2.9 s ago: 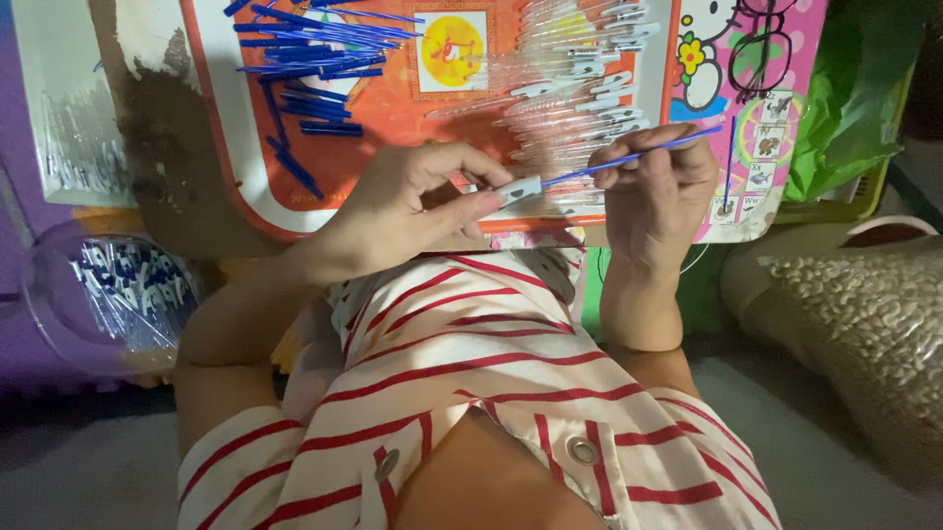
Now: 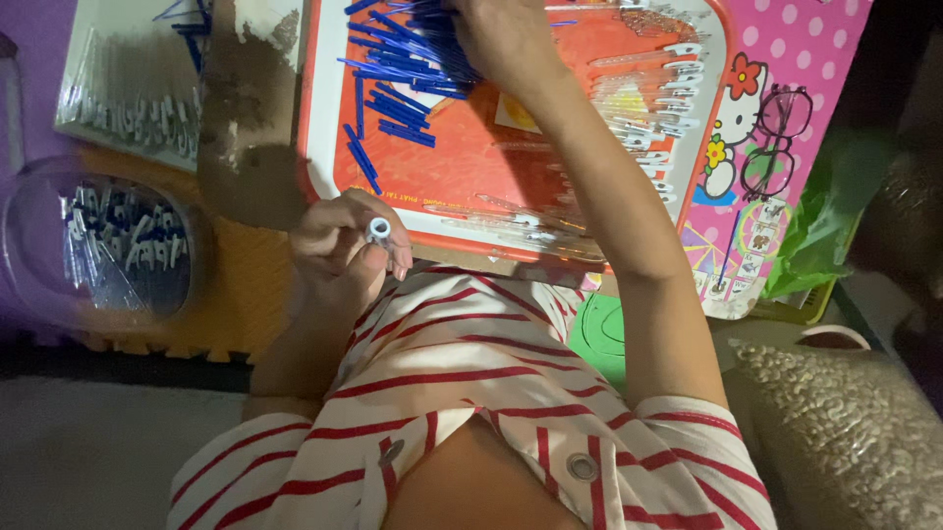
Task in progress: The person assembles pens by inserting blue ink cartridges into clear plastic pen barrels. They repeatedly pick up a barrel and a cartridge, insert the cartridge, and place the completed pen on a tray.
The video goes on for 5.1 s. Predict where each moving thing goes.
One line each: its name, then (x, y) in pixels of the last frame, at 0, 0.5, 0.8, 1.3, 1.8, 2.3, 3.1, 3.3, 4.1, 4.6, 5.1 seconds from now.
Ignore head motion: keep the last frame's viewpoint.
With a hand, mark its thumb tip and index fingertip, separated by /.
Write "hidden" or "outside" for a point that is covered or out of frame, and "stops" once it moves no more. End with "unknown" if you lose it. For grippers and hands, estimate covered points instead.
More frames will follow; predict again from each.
clear pen barrel with white clip: (377, 233) (398, 217) (490, 189) (521, 198) (516, 224) (529, 226) (590, 210) (592, 201) (594, 192) (646, 190) (638, 191)
dark blue pen plunger tube: hidden (565, 50) (548, 200) (556, 214) (579, 234) (628, 230) (738, 179) (747, 165) (717, 163) (761, 142) (738, 137)
left hand: (381, 245)/(376, 227) (402, 225)/(397, 211) (494, 206)/(496, 181) (540, 213)/(529, 198) (537, 231)/(532, 216) (550, 242)/(545, 224) (604, 233)/(601, 213) (610, 226)/(620, 198) (613, 211)/(620, 193) (587, 249)/(630, 222) (588, 244)/(621, 232)

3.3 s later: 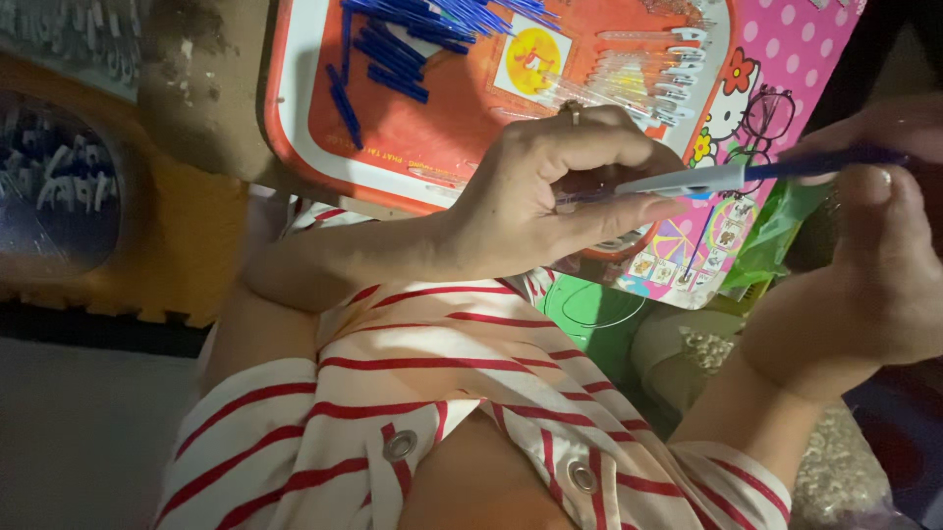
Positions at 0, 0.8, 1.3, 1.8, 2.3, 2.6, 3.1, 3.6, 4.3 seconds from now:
clear pen barrel with white clip: (648, 185) (649, 175) (703, 180) (691, 179) (698, 177) (701, 173) (686, 167) (658, 130) (643, 149)
dark blue pen plunger tube: (810, 165) (767, 159) (819, 142) (798, 133) (804, 130) (811, 122) (791, 116) (753, 69) (728, 101)
left hand: (668, 215)/(679, 185) (671, 198)/(675, 179) (633, 237)/(672, 212) (633, 231)/(659, 221) (636, 232)/(653, 231) (639, 235)/(661, 238) (643, 228)/(657, 223) (586, 187)/(589, 168) (579, 200)/(583, 184)
right hand: (887, 145)/(809, 157) (791, 148)/(764, 134) (816, 133)/(843, 125) (830, 128)/(837, 117) (840, 117)/(837, 122) (862, 151)/(853, 105) (653, 181)/(659, 119) (791, 63)/(681, 142) (628, 135)/(648, 57)

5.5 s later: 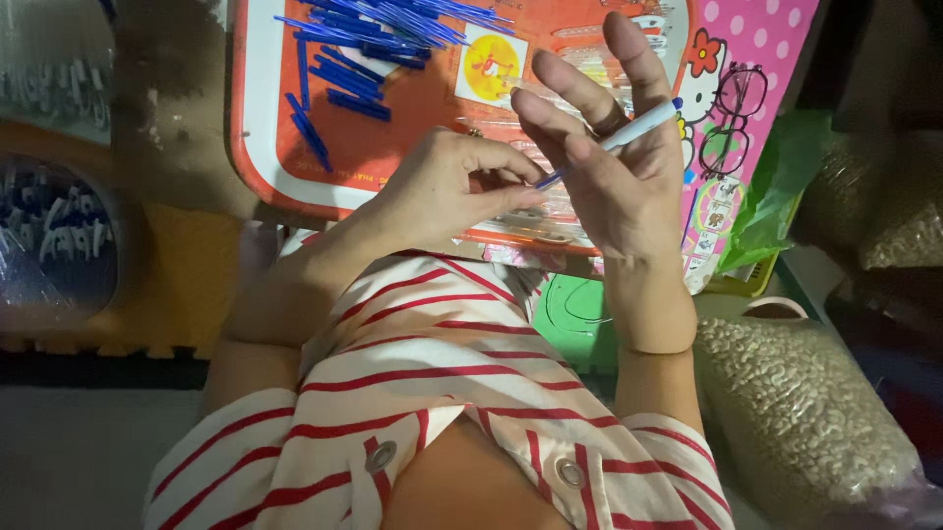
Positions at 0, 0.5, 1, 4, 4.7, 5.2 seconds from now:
clear pen barrel with white clip: (597, 150) (556, 120) hidden hidden hidden hidden
dark blue pen plunger tube: (676, 103) (619, 53) hidden hidden hidden hidden
thin blue ink cartridge: hidden hidden hidden hidden (505, 191) (530, 217)
left hand: (542, 201)/(544, 193) (515, 176)/(519, 169) (6, 255)/outside (399, 84)/(402, 60) (436, 191)/(449, 175) (482, 225)/(495, 210)
right hand: (576, 142)/(613, 32) (625, 149)/(641, 20) (751, 184)/(759, 132) unknown

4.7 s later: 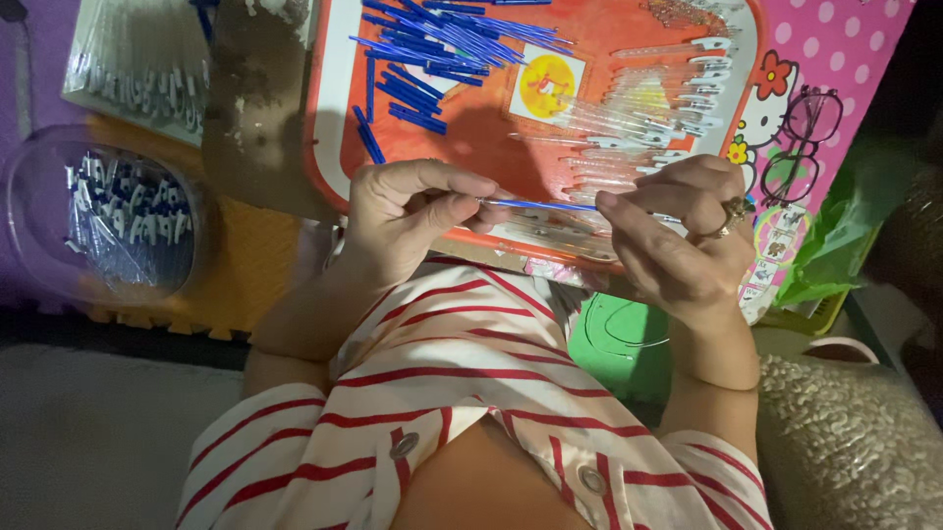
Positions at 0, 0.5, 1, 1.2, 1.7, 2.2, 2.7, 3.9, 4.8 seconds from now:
thin blue ink cartridge: (545, 206) (568, 233) (660, 300) (741, 307) (649, 257) (624, 237) (590, 246) hidden hidden
clear pen barrel with white clip: hidden hidden hidden hidden (561, 219) (546, 208) (538, 235) (397, 223) (497, 194)
left hand: (478, 202)/(491, 188) (520, 238)/(534, 224) (506, 244)/(521, 227) (535, 207)/(549, 203) (546, 215)/(556, 207) (531, 204)/(544, 207) (531, 238)/(550, 228) (426, 221)/(417, 202) (553, 202)/(548, 189)
right hand: (624, 208)/(607, 206) (616, 235)/(601, 226) (674, 297)/(671, 295) (749, 305)/(749, 302) (700, 256)/(699, 257) (694, 239)/(679, 242) (591, 252)/(612, 244) (550, 10)/(548, 7) (633, 228)/(631, 208)

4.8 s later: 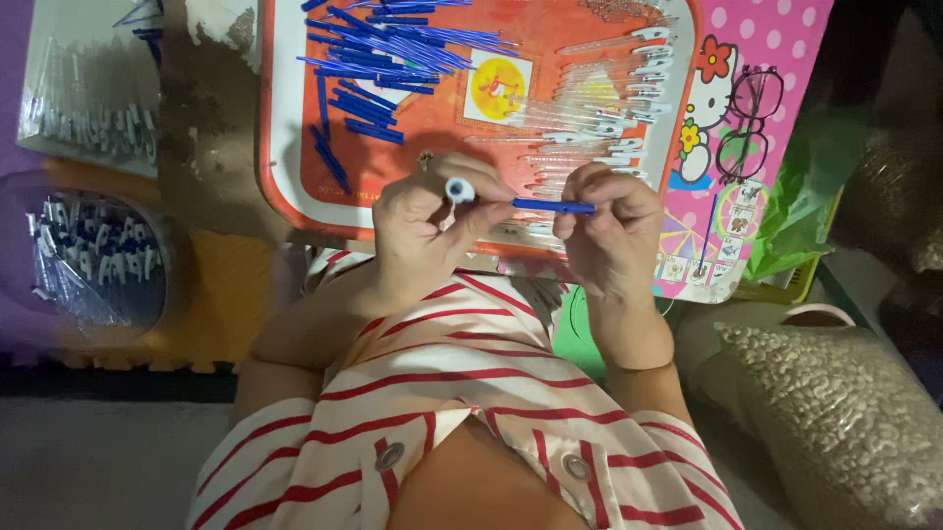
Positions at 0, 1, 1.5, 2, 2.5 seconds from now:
clear pen barrel with white clip: (454, 199) (506, 232) (529, 218) (540, 206) (552, 203)
dark blue pen plunger tube: (554, 206) (641, 229) (648, 199) (638, 174) (640, 180)
left hand: (509, 201)/(502, 189) (530, 243)/(524, 213) (548, 236)/(542, 205) (557, 225)/(551, 201) (563, 230)/(559, 210)
right hand: (592, 219)/(589, 200) (690, 228)/(688, 205) (671, 189)/(690, 180) (643, 161)/(658, 149) (637, 176)/(638, 154)

